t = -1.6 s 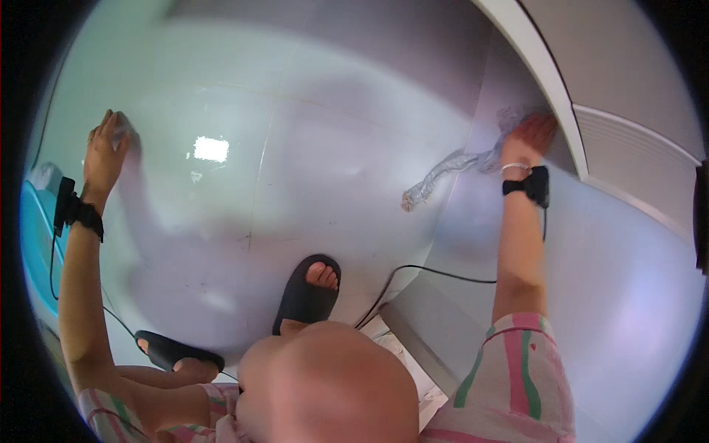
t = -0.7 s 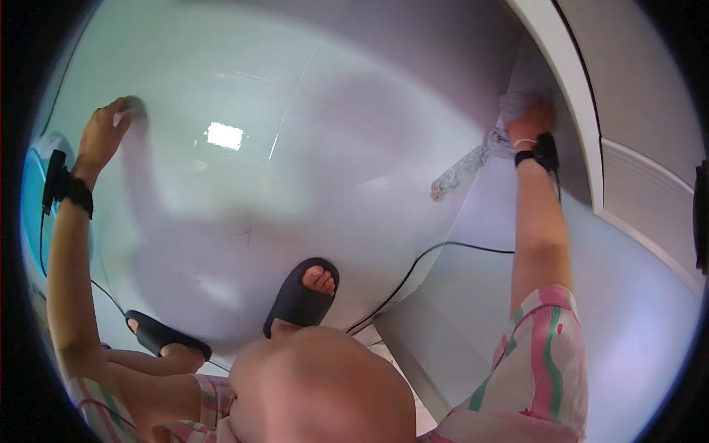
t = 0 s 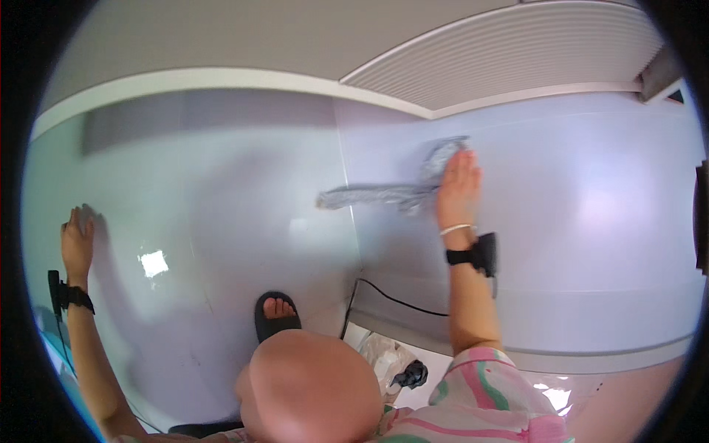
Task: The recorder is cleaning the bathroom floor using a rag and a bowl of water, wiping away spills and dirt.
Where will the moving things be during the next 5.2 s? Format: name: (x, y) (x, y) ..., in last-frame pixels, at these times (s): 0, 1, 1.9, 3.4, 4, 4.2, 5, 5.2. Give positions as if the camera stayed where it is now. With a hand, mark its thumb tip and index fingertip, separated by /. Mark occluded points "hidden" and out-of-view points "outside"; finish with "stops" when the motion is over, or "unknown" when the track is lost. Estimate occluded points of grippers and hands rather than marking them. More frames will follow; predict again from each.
gray rag: (419, 190) (435, 164) (495, 144) (242, 153) (119, 214) stops
left hand: (85, 223)/(75, 211) (86, 238)/(78, 237) (94, 227)/(91, 229) (123, 202)/(118, 213) (91, 256)/(95, 247) (110, 272)/(112, 261) (136, 272)/(121, 248) (155, 289)/(126, 252)
right hand: (450, 180)/(459, 155) (462, 164)/(473, 139) (525, 137)/(540, 116) (254, 110)/(228, 101) unknown

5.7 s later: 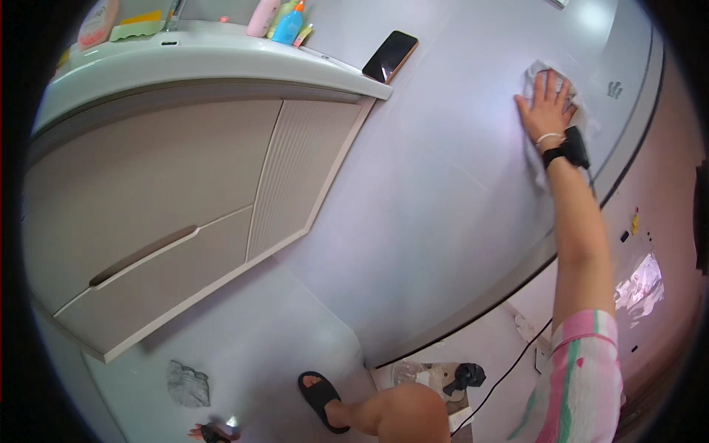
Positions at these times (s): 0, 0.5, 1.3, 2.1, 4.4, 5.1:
white cloth: (549, 102) (379, 241) (398, 237) (513, 214) (401, 249) (514, 181)
right hand: (526, 95)/(541, 75) (393, 221)/(384, 216) (388, 241)/(388, 230) (508, 228)/(522, 185) (394, 268)/(382, 240) (519, 186)/(509, 143)

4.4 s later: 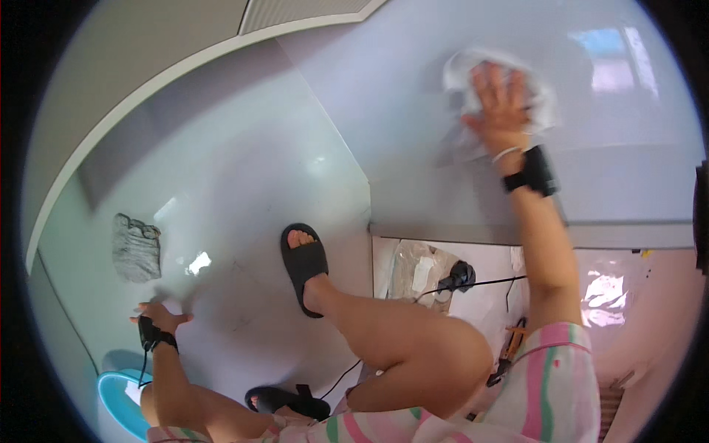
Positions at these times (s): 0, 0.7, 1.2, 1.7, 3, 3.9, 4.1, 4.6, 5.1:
white cloth: (498, 97) (663, 132) (567, 39) (357, 94) outside (434, 59) (483, 1) outside (397, 48)
right hand: (471, 117)/(477, 72) (655, 138)/(676, 97) (546, 44)/outside (359, 104)/(346, 97) unknown

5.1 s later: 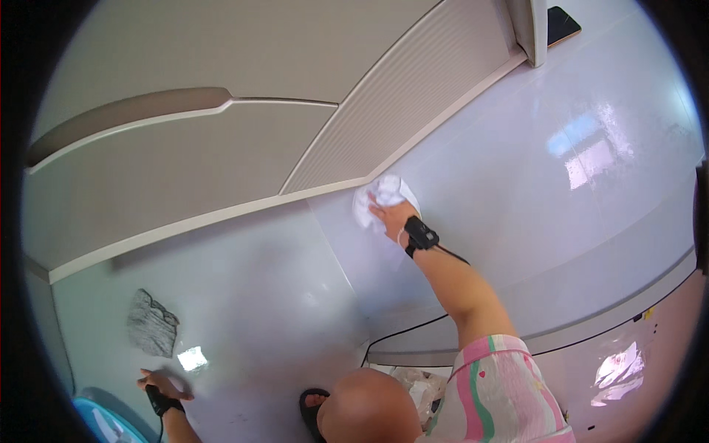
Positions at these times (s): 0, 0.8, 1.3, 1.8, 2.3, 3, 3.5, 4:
white cloth: (384, 203) (674, 146) (492, 144) (690, 172) (637, 271) (654, 217) (452, 331) hidden
left hand: (189, 407)/(153, 375) (210, 372)/(173, 342) (213, 372)/(179, 342) (224, 366)/(192, 333) (207, 376)/(177, 345) (190, 394)/(164, 371) (193, 384)/(168, 363) (191, 390)/(169, 372)
right hand: (385, 220)/(374, 200) (667, 128)/(684, 133) (479, 170)/(483, 132) (678, 174)/(689, 141) (628, 270)/(656, 254) (648, 226)/(664, 202) (453, 319)/(447, 314) (685, 185)/(696, 161)

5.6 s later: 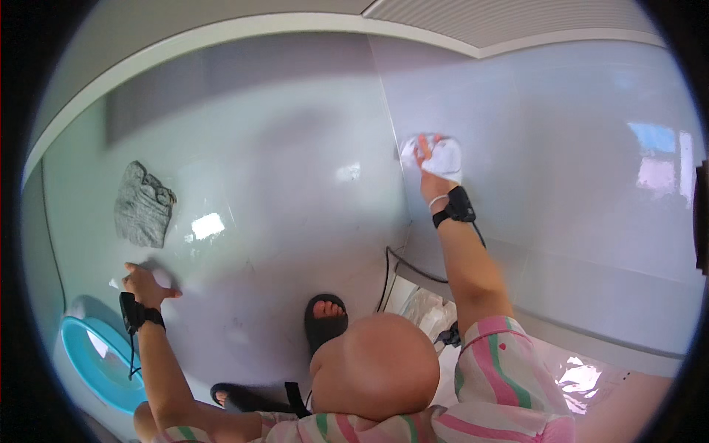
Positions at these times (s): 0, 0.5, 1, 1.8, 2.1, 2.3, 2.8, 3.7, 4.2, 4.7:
white cloth: (434, 155) (594, 106) (420, 99) (404, 101) (435, 175) (433, 228) (603, 195) (502, 165) (434, 156) (409, 143)
left hand: (177, 299)/(141, 271) (178, 304)/(139, 271) (176, 308)/(131, 274) (179, 307)/(126, 273) (162, 297)/(127, 266) (152, 295)/(133, 273) (148, 304)/(130, 278) (154, 318)/(138, 293) (166, 326)/(152, 301) (165, 325)/(148, 296)
right hand: (424, 152)/(427, 134) (567, 116)/(580, 81) (417, 108)/(409, 86) (404, 114)/(397, 102) (427, 181)/(419, 165) (434, 237)/(430, 223) (603, 224)/(609, 192) (468, 172)/(468, 160) (415, 165)/(414, 154) (407, 163)/(403, 150)

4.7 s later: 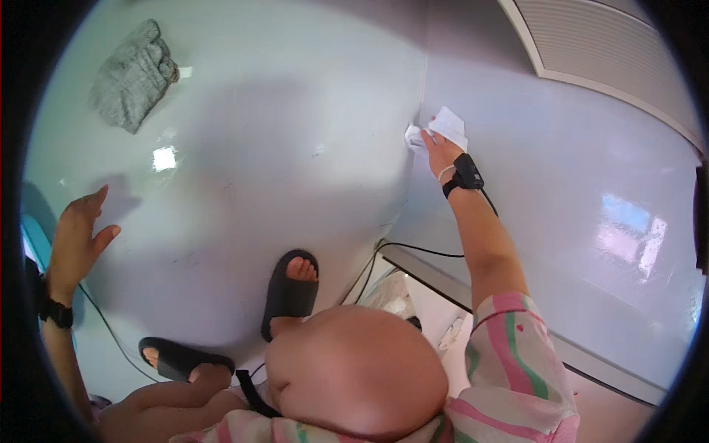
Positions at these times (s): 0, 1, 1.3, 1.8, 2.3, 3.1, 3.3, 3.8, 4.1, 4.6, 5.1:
white cloth: (438, 131) (472, 184) (622, 208) (478, 199) (631, 286) (549, 276) (631, 356) (454, 243) (504, 187) (489, 65) (462, 108)
left hand: (112, 231)/(103, 186) (114, 228)/(109, 178) (124, 209)/(122, 153) (114, 223)/(109, 168) (131, 191)/(134, 142) (136, 198)/(142, 148) (138, 197)/(147, 146) (128, 227)/(128, 175) (123, 237)/(118, 190) (120, 265)/(107, 219) (127, 246)/(122, 208)
right hand: (428, 148)/(428, 135) (465, 202)/(469, 170) (600, 194)/(629, 177) (463, 185)/(465, 182) (621, 275)/(650, 269) (541, 299)/(541, 276) (617, 342)/(635, 323) (439, 257)/(443, 237) (496, 193)/(497, 175) (481, 74)/(480, 51) (463, 111)/(461, 101)

